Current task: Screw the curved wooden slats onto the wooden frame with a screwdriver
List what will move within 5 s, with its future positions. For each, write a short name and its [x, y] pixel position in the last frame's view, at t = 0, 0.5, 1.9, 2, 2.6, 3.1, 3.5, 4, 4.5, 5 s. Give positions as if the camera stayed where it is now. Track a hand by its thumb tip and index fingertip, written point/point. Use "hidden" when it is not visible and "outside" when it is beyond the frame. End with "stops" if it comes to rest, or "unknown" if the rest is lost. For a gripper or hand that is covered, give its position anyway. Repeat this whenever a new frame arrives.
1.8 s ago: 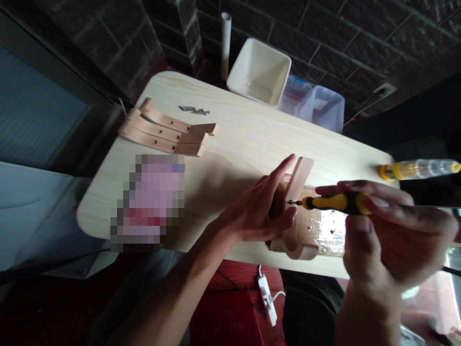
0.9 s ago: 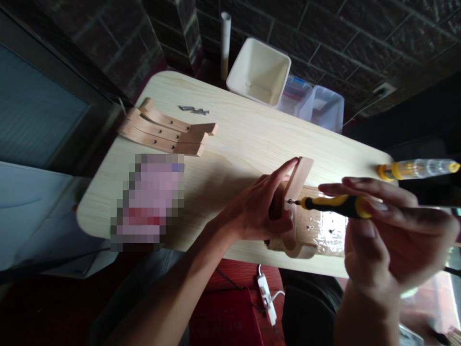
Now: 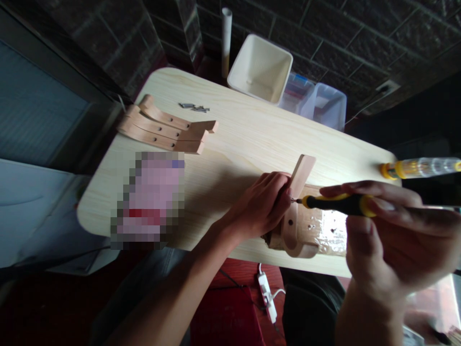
yellow and black screwdriver: [339, 204] [338, 204] [341, 206] [342, 206] [343, 206] [341, 205] [338, 204] [335, 205] [335, 205] [322, 206]
left hand: [293, 192]/[294, 194] [287, 188]/[293, 193] [289, 187]/[292, 192] [288, 185]/[291, 188] [278, 225]/[285, 179] [285, 226]/[286, 181] [290, 217]/[287, 189] [291, 220]/[291, 195] [290, 219]/[290, 194] [294, 220]/[290, 193]
right hand: [338, 220]/[392, 210] [331, 219]/[402, 211] [347, 219]/[384, 208] [355, 221]/[386, 212] [351, 223]/[384, 216] [336, 225]/[374, 211] [351, 223]/[402, 213] [347, 224]/[396, 215] [349, 224]/[394, 214] [328, 224]/[346, 212]

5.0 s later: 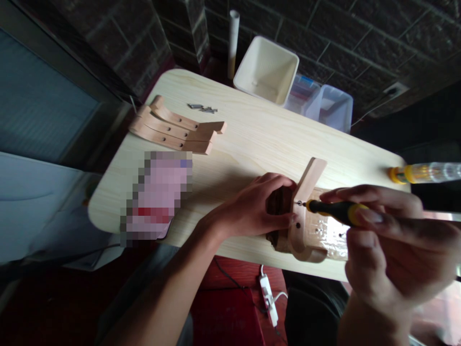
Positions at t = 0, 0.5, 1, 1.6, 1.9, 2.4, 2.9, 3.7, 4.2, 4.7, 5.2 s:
yellow and black screwdriver: [336, 210] [333, 207] [337, 207] [342, 209] [348, 209] [356, 213] [361, 216] [358, 216] [351, 214] [344, 216] [345, 210]
small metal screw: [299, 203] [296, 204] [298, 203] [299, 203] [302, 204] [317, 204] [325, 207] [318, 205] [310, 205] [302, 206] [302, 205]
left hand: [302, 222]/[298, 195] [300, 221]/[298, 196] [299, 203]/[299, 195] [299, 203]/[298, 194] [293, 192]/[295, 188] [278, 183]/[278, 179] [298, 185]/[296, 182] [302, 187]/[298, 186] [303, 187]/[301, 187] [304, 186]/[303, 189] [304, 186]/[303, 192]
right hand: [342, 228]/[362, 217] [329, 225]/[357, 212] [341, 222]/[365, 212] [343, 230]/[387, 222] [347, 229]/[377, 218] [363, 235]/[402, 231] [361, 239]/[411, 233] [348, 236]/[395, 226] [343, 230]/[388, 219] [338, 235]/[372, 222] [355, 226]/[379, 214]

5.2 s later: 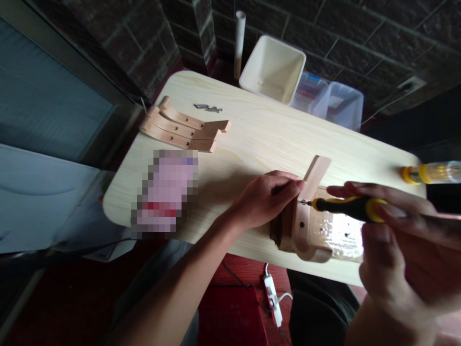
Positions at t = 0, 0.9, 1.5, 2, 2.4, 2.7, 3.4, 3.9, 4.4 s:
yellow and black screwdriver: [348, 207] [354, 206] [356, 206] [348, 205] [351, 208] [353, 210] [352, 209] [358, 203] [364, 207]
small metal screw: [303, 202] [308, 204] [310, 204] [305, 201] [305, 201] [305, 200] [307, 200] [317, 198] [324, 197]
left hand: [308, 184]/[307, 191] [306, 185]/[306, 196] [304, 184]/[302, 180] [291, 192]/[296, 185] [287, 191]/[296, 185] [290, 191]/[296, 185] [293, 192]/[298, 184] [285, 179]/[289, 177] [293, 194]/[278, 200]
right hand: [359, 224]/[383, 211] [358, 220]/[399, 210] [366, 231]/[405, 212] [360, 232]/[363, 197] [362, 234]/[366, 200] [365, 241]/[371, 205] [378, 238]/[374, 203] [361, 232]/[374, 199] [375, 243]/[385, 205]

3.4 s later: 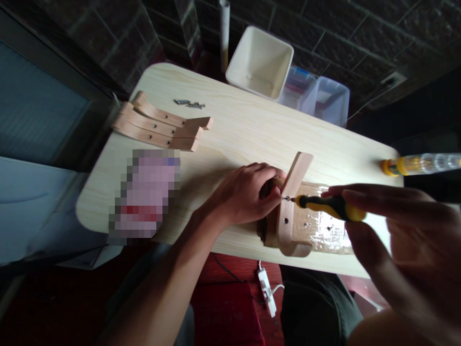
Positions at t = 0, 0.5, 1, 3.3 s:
yellow and black screwdriver: [328, 206] [334, 200] [340, 204] [321, 202]
small metal screw: [287, 199] [296, 196] [303, 195] [289, 196]
left hand: [278, 190]/[284, 181] [270, 177]/[275, 175] [278, 192]/[264, 199] [294, 185]/[294, 193]
right hand: [352, 233]/[347, 200] [338, 228]/[347, 197] [351, 238]/[358, 201] [326, 224]/[333, 193]

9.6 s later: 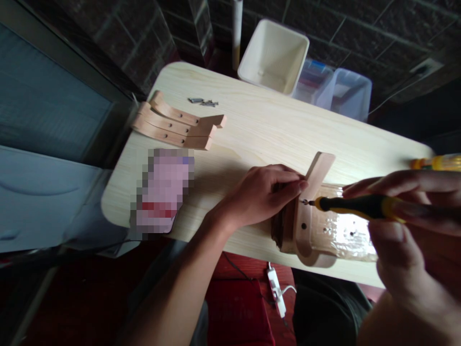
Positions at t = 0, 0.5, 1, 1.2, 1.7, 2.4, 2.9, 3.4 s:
right hand: [358, 223]/[388, 212] [356, 222]/[384, 207] [347, 225]/[384, 208] [350, 223]/[388, 207] [348, 224]/[378, 208] [360, 223]/[397, 209] [360, 224]/[396, 212] [357, 221]/[396, 208]

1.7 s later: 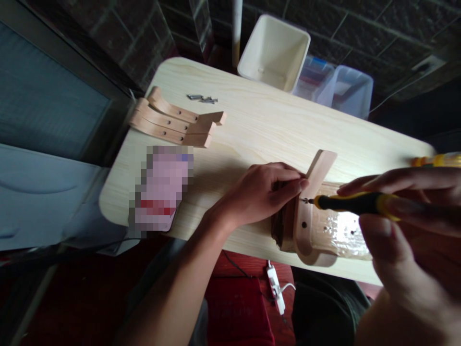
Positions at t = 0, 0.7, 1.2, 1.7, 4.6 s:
left hand: [309, 182]/[309, 194] [309, 182]/[309, 193] [309, 183]/[309, 191] [307, 182]/[308, 188] [309, 193]/[312, 192]
right hand: [350, 223]/[382, 207] [362, 222]/[402, 208] [362, 223]/[400, 211] [359, 220]/[400, 206] [349, 237]/[392, 213]

